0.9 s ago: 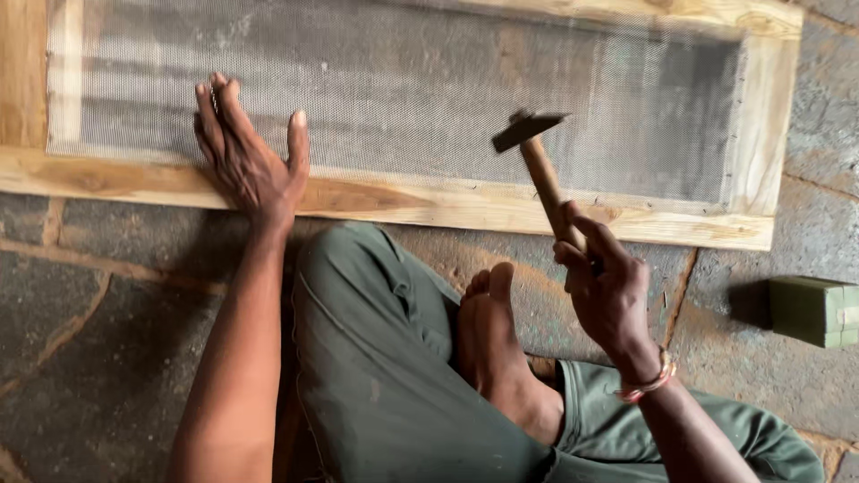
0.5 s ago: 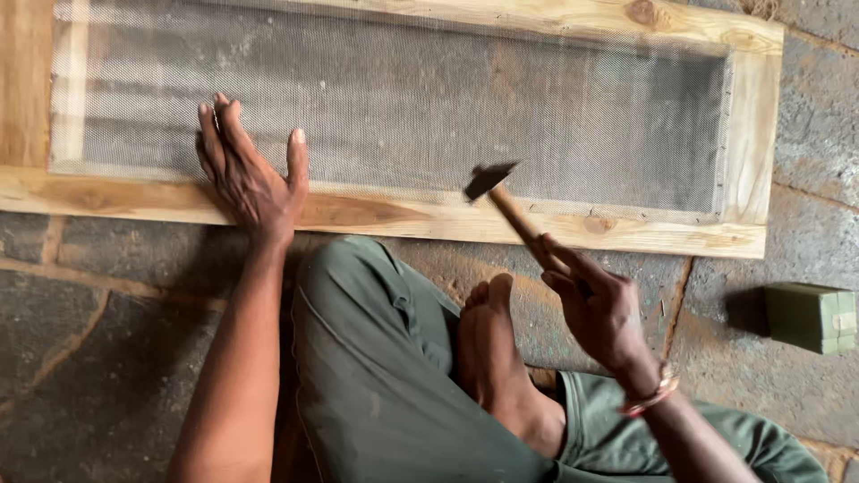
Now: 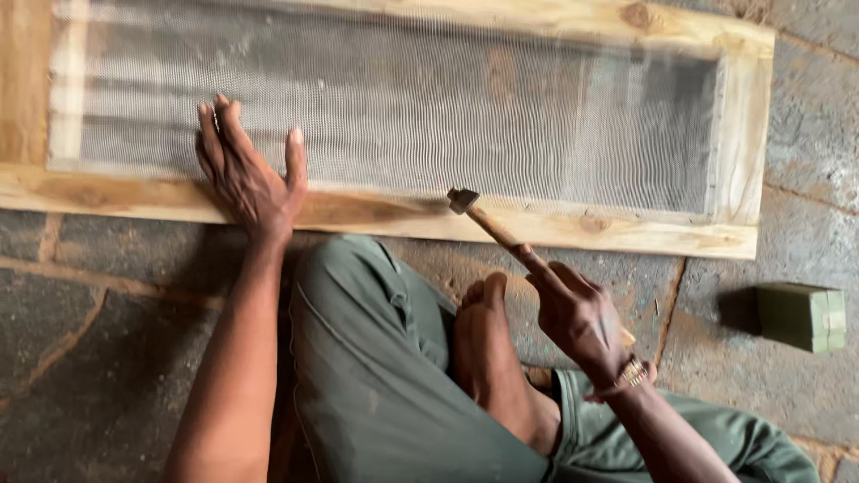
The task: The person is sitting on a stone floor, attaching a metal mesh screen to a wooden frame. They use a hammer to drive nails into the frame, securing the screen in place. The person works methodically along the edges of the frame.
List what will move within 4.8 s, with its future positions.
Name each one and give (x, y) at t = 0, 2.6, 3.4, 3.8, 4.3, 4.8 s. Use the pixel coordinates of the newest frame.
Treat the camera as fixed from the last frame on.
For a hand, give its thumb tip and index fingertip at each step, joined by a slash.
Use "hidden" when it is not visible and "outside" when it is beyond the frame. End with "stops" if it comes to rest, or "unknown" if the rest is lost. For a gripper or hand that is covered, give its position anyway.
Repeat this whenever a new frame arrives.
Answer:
hammer with wooden handle: (526, 258) (578, 374) stops
small green box: (801, 317) (739, 303) (777, 344) stops
small metal nail: hidden hidden hidden (568, 312) (561, 299) (474, 190)
right hand: (543, 282)/(533, 254) (706, 308)/(769, 286) (590, 291)/(599, 297) (573, 325)/(562, 328) (578, 319)/(562, 311) (551, 319)/(541, 309)

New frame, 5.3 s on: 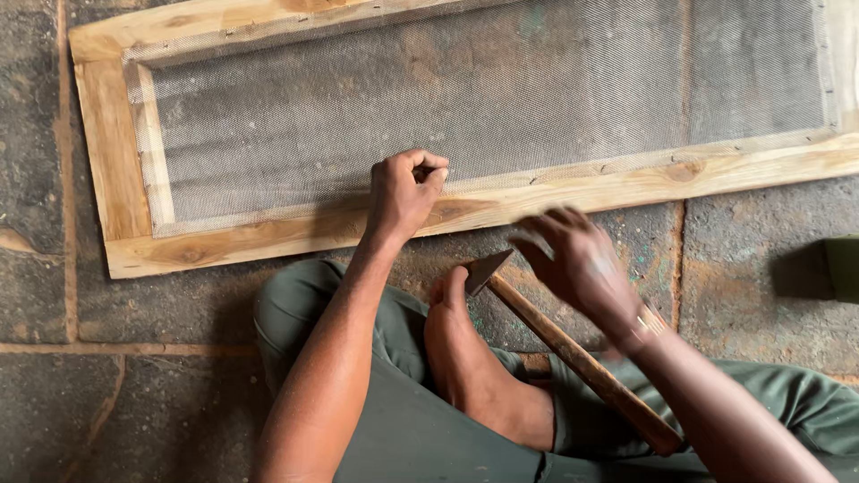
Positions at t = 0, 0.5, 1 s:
small metal nail: (444, 174) (459, 185) (462, 185)
right hand: (512, 245)/(514, 227) (476, 196)/(486, 191) (482, 196)/(489, 200)

